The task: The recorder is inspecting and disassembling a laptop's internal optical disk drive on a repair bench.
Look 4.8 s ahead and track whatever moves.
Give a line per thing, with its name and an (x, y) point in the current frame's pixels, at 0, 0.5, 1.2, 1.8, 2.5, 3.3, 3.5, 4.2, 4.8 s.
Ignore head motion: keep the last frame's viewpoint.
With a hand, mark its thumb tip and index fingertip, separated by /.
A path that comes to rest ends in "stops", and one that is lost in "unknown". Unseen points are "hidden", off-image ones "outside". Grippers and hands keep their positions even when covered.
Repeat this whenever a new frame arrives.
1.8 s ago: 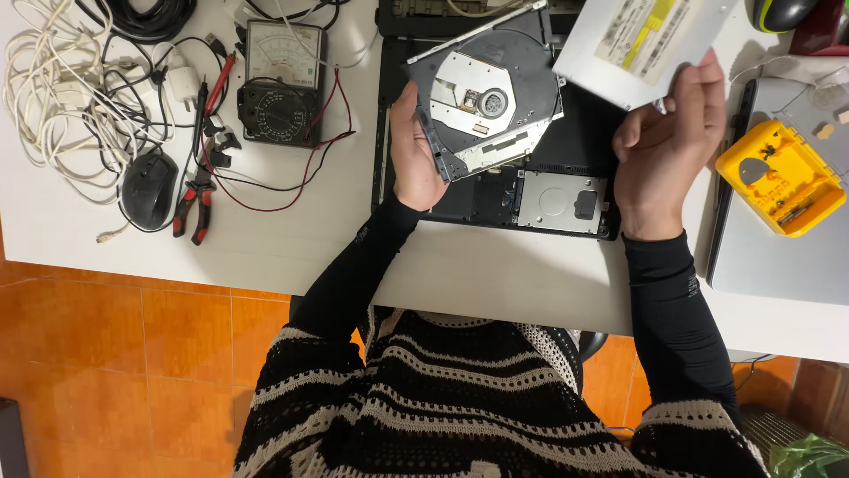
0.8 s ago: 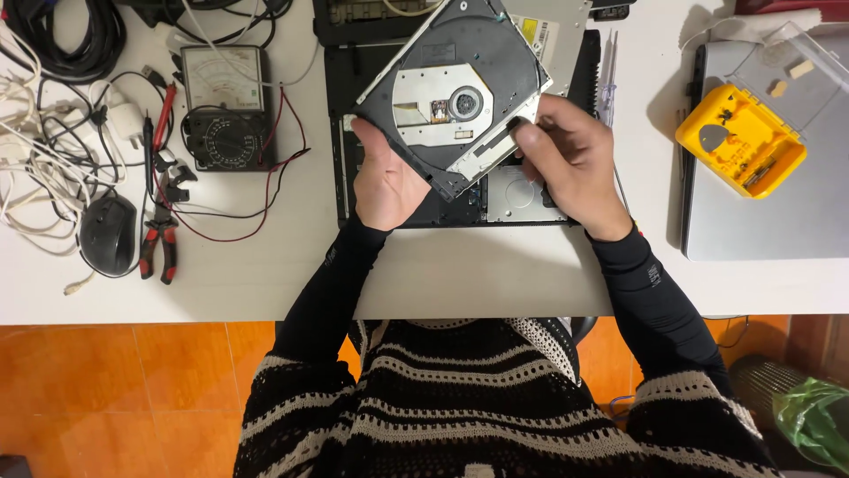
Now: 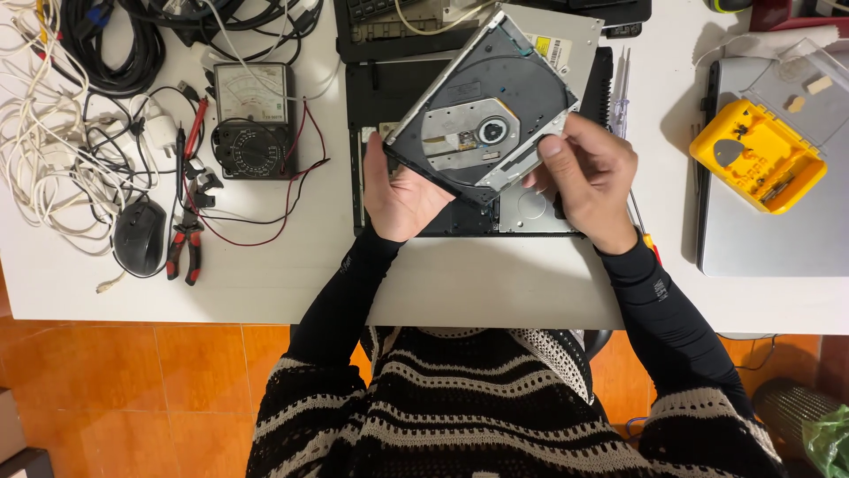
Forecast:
black and silver optical drive: (483, 112) (494, 114) (496, 107) (521, 30) (500, 152) (525, 177) (525, 177) (536, 190) (540, 202)
left hand: (373, 139)/(451, 106) (388, 143)/(465, 115) (393, 138)/(470, 114) (366, 62)/(446, 72) (538, 224)/(467, 118) (438, 184)/(539, 166) (450, 189)/(541, 182) (491, 287)/(531, 173) (543, 267)/(498, 168)
right hand: (546, 141)/(533, 124) (559, 133)/(539, 117) (559, 122)/(539, 106) (626, 84)/(615, 57) (537, 223)/(538, 175) (558, 186)/(622, 110) (565, 180)/(602, 121) (579, 228)/(624, 106) (589, 261)/(577, 171)

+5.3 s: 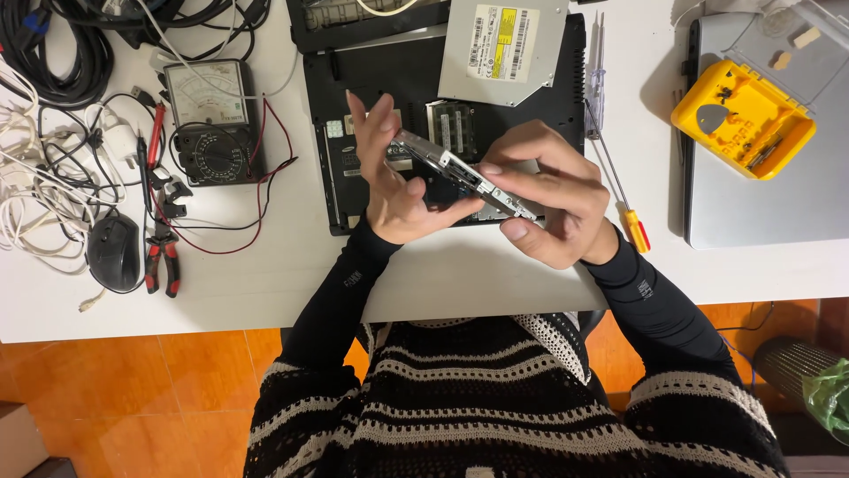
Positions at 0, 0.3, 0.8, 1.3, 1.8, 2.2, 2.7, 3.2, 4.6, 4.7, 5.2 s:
black and silver optical drive: (462, 177) (465, 158) (467, 114) (421, 95) (382, 106) (363, 101) (349, 96) (368, 104) (384, 111) stops
yellow and red handled screwdriver: (622, 194) (622, 194) (622, 194) (622, 194) (622, 194) (704, 215) (490, 234) (501, 229) (494, 235) stops
left hand: (494, 198)/(417, 185) (486, 175)/(434, 196) (481, 197)/(426, 123) (421, 166)/(417, 139) (258, 106)/(350, 32) (248, 100)/(333, 42) (241, 99)/(316, 26) (290, 118)/(398, 66) (291, 114)/(407, 73) (289, 115)/(407, 75) (304, 117)/(407, 79)
right hand: (507, 225)/(490, 173) (515, 174)/(508, 145) (563, 111)/(551, 86) (495, 147)/(485, 122) (626, 207)/(666, 178) (695, 234)/(710, 234) (538, 247)/(532, 241) (537, 247)/(535, 233) (527, 249)/(528, 238) stops

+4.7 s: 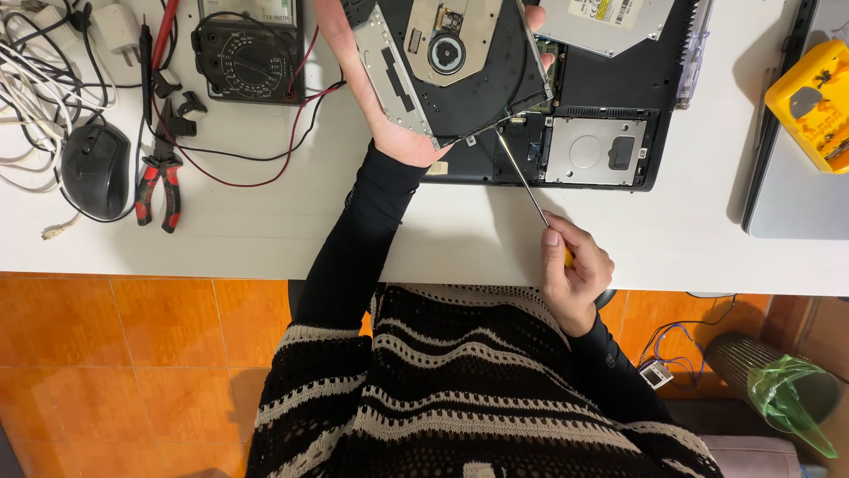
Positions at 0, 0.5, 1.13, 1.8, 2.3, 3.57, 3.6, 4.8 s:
black and silver optical drive: (448, 50) (447, 50) (425, 49) (433, 39) (427, 35) (436, 25) (436, 24) (430, 18)
yellow and red handled screwdriver: (539, 208) (537, 208) (533, 206) (551, 190) (554, 195) (561, 197) (561, 197) (564, 191)
left hand: (332, 35)/(487, 11) (349, 41)/(485, 16) (296, 21)/outside (348, 29)/outside (286, 23)/outside (295, 12)/outside (295, 12)/outside (288, 19)/outside
right hand: (551, 227)/(552, 217) (550, 227)/(551, 217) (548, 232)/(534, 223) (556, 229)/(550, 218) (565, 241)/(579, 201) (584, 237)/(578, 219) (584, 237)/(579, 218) (577, 230)/(583, 214)

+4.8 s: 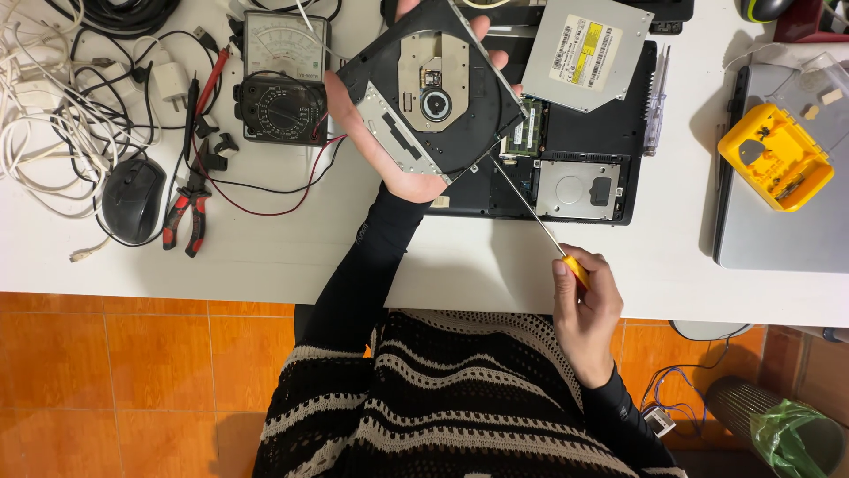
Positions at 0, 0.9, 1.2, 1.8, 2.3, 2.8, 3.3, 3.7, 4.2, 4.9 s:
black and silver optical drive: (430, 90) (429, 72) (425, 71) (429, 98) (434, 96) (445, 104) (439, 98) (443, 99) (446, 101) (450, 102)
yellow and red handled screwdriver: (544, 227) (545, 198) (549, 198) (550, 226) (551, 221) (525, 236) (548, 235) stops
left hand: (319, 89)/(418, 12) (314, 65)/outside (310, 69)/outside (315, 96)/(403, 5) (319, 93)/(408, 4) (345, 93)/(431, 22) (333, 86)/(423, 18) (337, 84)/(428, 20) (341, 82)/(437, 20) (344, 80)/(442, 22)
right hand: (560, 265)/(565, 252) (589, 244)/(586, 211) (580, 245)/(588, 216) (574, 267)/(579, 246) (576, 262)/(586, 233) (567, 267)/(543, 246) (567, 275)/(564, 256) (566, 270)/(562, 255) (568, 271)/(554, 259) (565, 271)/(548, 262)

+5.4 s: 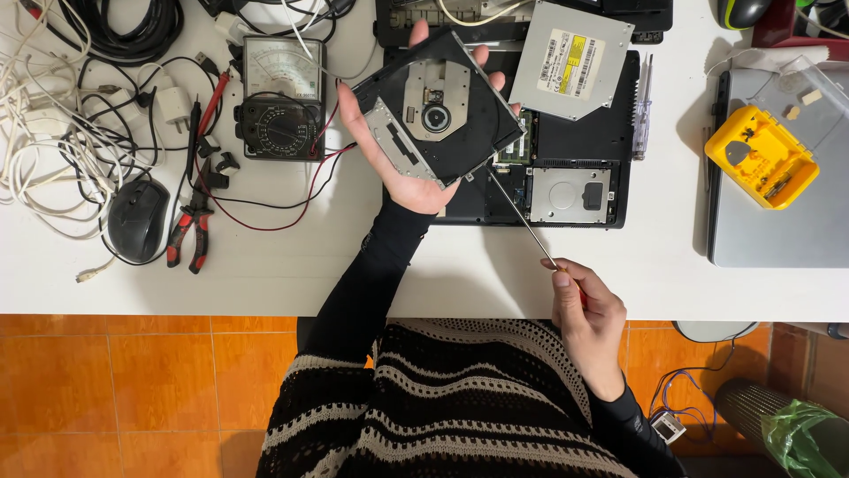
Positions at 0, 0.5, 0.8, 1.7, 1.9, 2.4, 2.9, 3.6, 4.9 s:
black and silver optical drive: (435, 109) (430, 106) (430, 106) (435, 110) (435, 109) (438, 108) (441, 109) (443, 112) (444, 88)
yellow and red handled screwdriver: (539, 242) (542, 237) (540, 233) (541, 233) (541, 231) (542, 234) (542, 237) (540, 239) (677, 197)
left hand: (335, 92)/(426, 33) (332, 93)/(416, 26) (330, 94)/(417, 27) (336, 97)/(416, 29) (334, 97)/(417, 29) (341, 94)/(424, 28) (342, 96)/(425, 30) (346, 97)/(430, 34) (349, 65)/(445, 10)
right hand: (560, 276)/(548, 263) (561, 271)/(565, 251) (575, 270)/(555, 258) (570, 267)/(566, 240) (554, 271)/(572, 238) (562, 267)/(574, 234) (563, 265)/(561, 238) (551, 264)/(549, 246) (684, 226)/(691, 212)

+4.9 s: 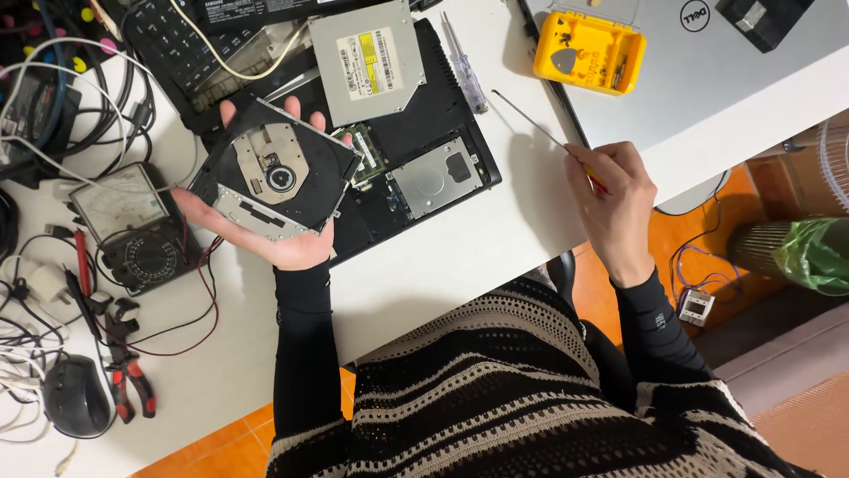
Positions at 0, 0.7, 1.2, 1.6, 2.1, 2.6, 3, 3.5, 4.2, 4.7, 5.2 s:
black and silver optical drive: (276, 170) (273, 167) (271, 167) (272, 168) (274, 165) (271, 166) (270, 164) (267, 164) (264, 156) (266, 156) (261, 162)
yellow and red handled screwdriver: (550, 138) (532, 97) (527, 96) (529, 89) (526, 97) (529, 95) (523, 98) (529, 104) (530, 121) (524, 124) (537, 151)
left hand: (173, 206)/(231, 111) (167, 198)/(227, 104) (163, 203)/(223, 105) (167, 199)/(228, 102) (167, 195)/(229, 99) (167, 195)/(226, 100) (165, 194)/(228, 98) (163, 191)/(223, 92) (156, 182)/(220, 88) (158, 179)/(222, 91) (154, 186)/(212, 98)
right hand: (571, 161)/(570, 146) (552, 119)/(551, 105) (547, 116)/(544, 103) (549, 112)/(549, 104) (546, 119)/(545, 112) (549, 114)/(548, 109) (545, 117)/(542, 114) (552, 121)/(550, 118) (546, 143)/(549, 136) (535, 141)/(543, 128) (497, 73)/(503, 71)

